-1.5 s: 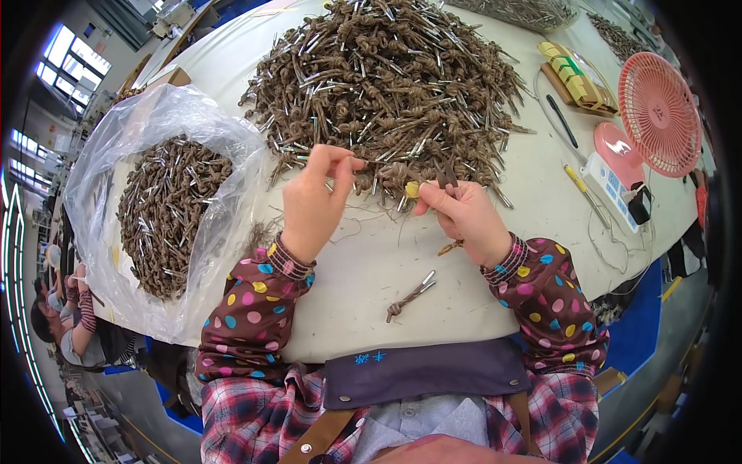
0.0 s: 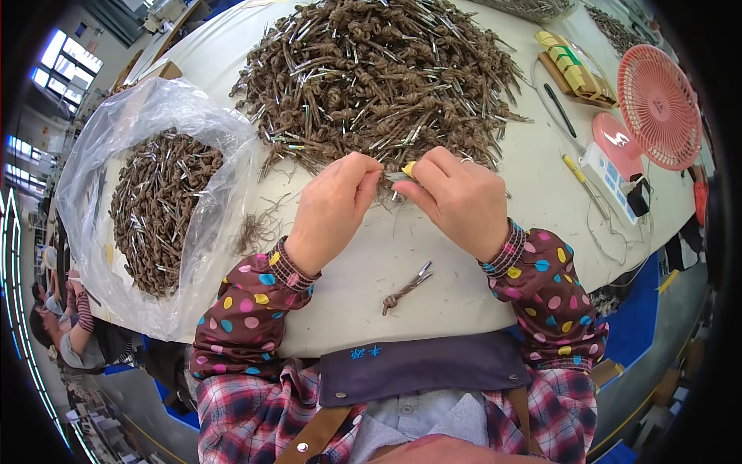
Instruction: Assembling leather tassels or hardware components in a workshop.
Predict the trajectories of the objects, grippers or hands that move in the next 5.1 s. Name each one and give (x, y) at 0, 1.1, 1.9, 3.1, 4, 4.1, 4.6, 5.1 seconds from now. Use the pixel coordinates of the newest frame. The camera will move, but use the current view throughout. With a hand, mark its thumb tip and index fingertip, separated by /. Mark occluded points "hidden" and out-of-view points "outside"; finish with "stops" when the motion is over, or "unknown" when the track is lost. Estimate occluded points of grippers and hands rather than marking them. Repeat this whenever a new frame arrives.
small metal thread snips: (401, 176) (420, 180) (425, 173) (437, 176) (397, 175) (398, 172) (429, 165) (429, 168)
knotted brown cord with metal tips: (384, 180) (393, 157) (384, 158) (385, 172) (381, 180) (381, 177) (388, 169) (396, 183)
left hand: (371, 175)/(371, 168) (373, 149)/(392, 153) (369, 159)/(353, 134) (369, 171)/(370, 162) (366, 177)/(369, 169) (363, 174)/(364, 166) (368, 177)/(376, 149) (382, 192)/(384, 177)
right hand: (404, 189)/(426, 181) (420, 181)/(422, 162) (424, 175)/(434, 161) (410, 179)/(414, 174) (400, 182)/(423, 170) (402, 180)/(424, 165) (408, 175)/(420, 161) (410, 178)/(419, 164)

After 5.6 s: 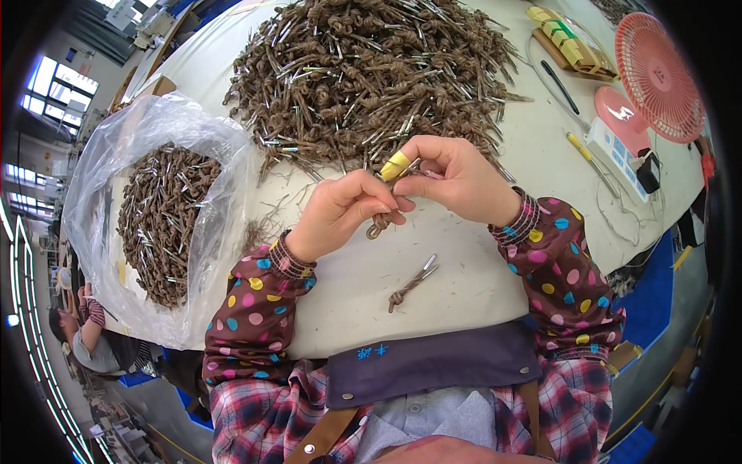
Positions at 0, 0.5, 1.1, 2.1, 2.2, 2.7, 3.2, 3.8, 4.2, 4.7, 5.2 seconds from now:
small metal thread snips: (420, 169) (428, 160) (425, 169) (400, 187) (401, 187) (397, 193) (422, 159) (439, 146) (413, 181) (425, 156) (406, 191)
knotted brown cord with metal tips: (384, 212) (393, 172) (392, 204) (378, 192) (379, 192) (380, 194) (396, 206) (407, 179) (391, 172) (402, 187) (385, 181)
left hand: (384, 199)/(388, 201) (363, 171)/(363, 165) (385, 198)/(385, 196) (375, 180)/(374, 177) (376, 181)/(375, 177) (377, 181)/(375, 179) (384, 184)/(381, 181) (391, 188)/(396, 182) (383, 179)/(383, 163) (392, 200)/(390, 172) (387, 201)/(378, 164)
right hand: (400, 185)/(393, 175) (414, 172)/(417, 157) (405, 184)/(403, 170) (398, 197)/(424, 185) (398, 197)/(424, 185) (399, 201)/(423, 187) (396, 177)/(399, 182) (409, 154)/(414, 145) (419, 177)/(407, 136) (429, 158)/(423, 134) (413, 189)/(397, 159)

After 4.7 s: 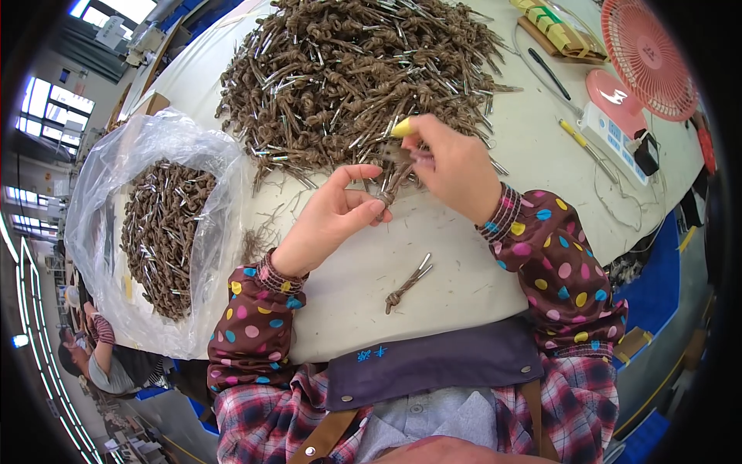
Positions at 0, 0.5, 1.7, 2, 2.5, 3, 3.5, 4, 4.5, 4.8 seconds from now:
small metal thread snips: (408, 157) (391, 193) (429, 135) (426, 141) (410, 140) (421, 135) (446, 147) (412, 161) (424, 148) (413, 148)
knotted brown cord with metal tips: (388, 189) (371, 185) (376, 180) (357, 153) (371, 162) (370, 163) (363, 161) (372, 165) (390, 182) (380, 183)
left hand: (378, 203)/(376, 175) (374, 204)/(363, 169) (342, 174)/(350, 175) (328, 160)/(331, 159) (339, 168)/(343, 162) (340, 172)/(338, 164) (337, 171)/(332, 164) (346, 179)/(343, 171) (357, 185)/(355, 176) (362, 190)/(360, 182)
right hand: (413, 158)/(403, 135) (399, 190)/(378, 162) (400, 161)/(393, 138) (403, 155)/(404, 125) (386, 167)/(387, 137) (395, 161)/(396, 128) (424, 143)/(427, 96) (394, 162)/(408, 110) (399, 155)/(399, 137) (392, 173)/(394, 163)

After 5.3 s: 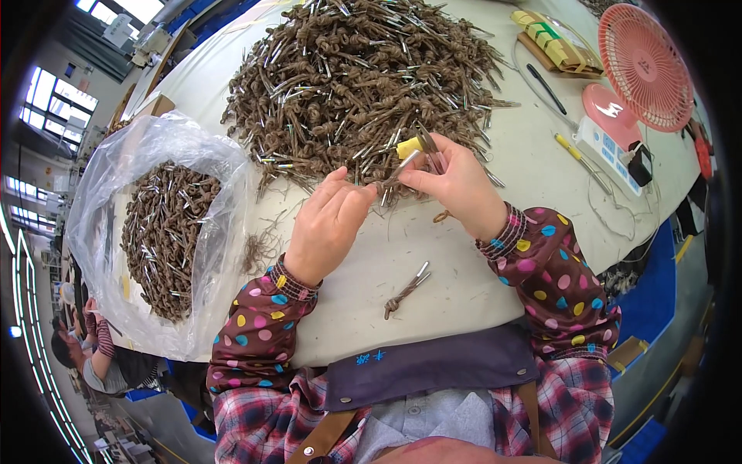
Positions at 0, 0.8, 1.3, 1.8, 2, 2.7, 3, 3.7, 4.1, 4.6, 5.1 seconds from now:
small metal thread snips: (431, 152) (397, 197) (440, 148) (423, 167) (441, 144) (444, 156) (400, 188) (452, 143) (425, 167) (395, 212) (399, 205)
knotted brown cord with metal tips: (390, 182) (380, 189) (392, 203) (392, 200) (390, 197) (393, 198) (380, 194) (384, 188) (391, 194) (387, 225) (395, 221)
left hand: (366, 195)/(367, 194) (367, 198)/(363, 193) (368, 205)/(367, 197) (369, 203)/(366, 194) (366, 201)/(362, 195) (368, 201)/(363, 196) (364, 198)/(361, 191) (357, 198)/(355, 190) (372, 205)/(373, 195) (393, 238)/(397, 197) (380, 222)/(381, 213)
right hand: (403, 177)/(403, 156) (399, 195)/(390, 168) (423, 160)/(423, 135) (400, 184)/(395, 160) (416, 162)/(413, 146) (424, 153)/(425, 133) (401, 194)/(396, 154) (431, 146)/(434, 117) (405, 180)/(403, 154) (405, 209)/(385, 176) (406, 207)/(387, 168)

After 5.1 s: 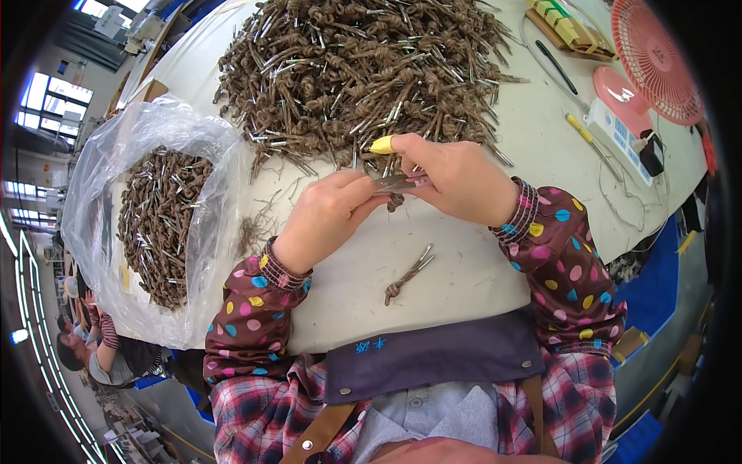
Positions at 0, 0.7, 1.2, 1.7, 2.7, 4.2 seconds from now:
small metal thread snips: (399, 183) (426, 145) (395, 182) (383, 191) (429, 132) (397, 188)
knotted brown cord with metal tips: (394, 201) (376, 185) (372, 184) (372, 188) (383, 174) (372, 182)
left hand: (378, 202)/(380, 191) (362, 178)/(365, 179) (357, 176)/(358, 172) (364, 178)/(364, 177) (358, 178)/(366, 154) (358, 174)/(360, 170)
right hand: (406, 185)/(385, 144) (405, 164)/(417, 118) (389, 192)/(413, 177) (391, 204)/(405, 185) (400, 155)/(403, 151) (389, 194)/(397, 163)

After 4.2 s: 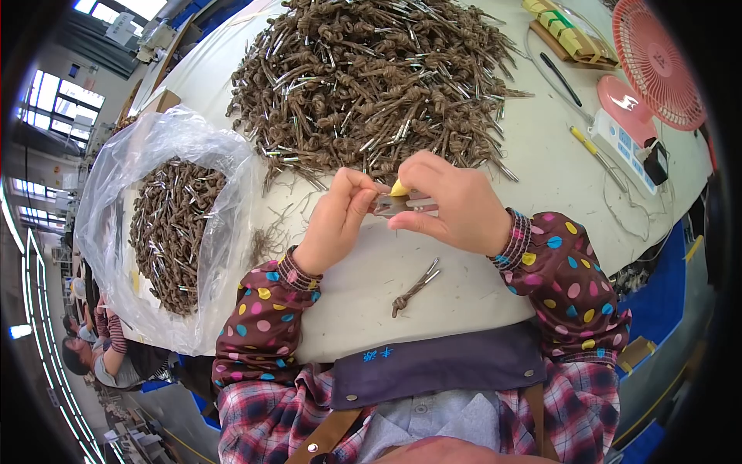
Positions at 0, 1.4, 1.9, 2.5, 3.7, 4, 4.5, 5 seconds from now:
small metal thread snips: (405, 205) (410, 203) (414, 199) (422, 185) (393, 205) (424, 181) (437, 169) (397, 191)
left hand: (368, 191)/(369, 187) (366, 188)/(368, 189) (367, 190)/(371, 192) (360, 187)/(365, 190) (368, 190)/(372, 192) (368, 191)/(370, 193) (380, 204)/(383, 174) (376, 201)/(383, 180)
right hand: (397, 211)/(405, 181) (395, 216)/(400, 185) (421, 197)/(410, 190) (402, 206)/(413, 163) (399, 215)/(417, 194) (402, 195)/(414, 174) (409, 178)/(418, 167) (413, 202)/(421, 181)

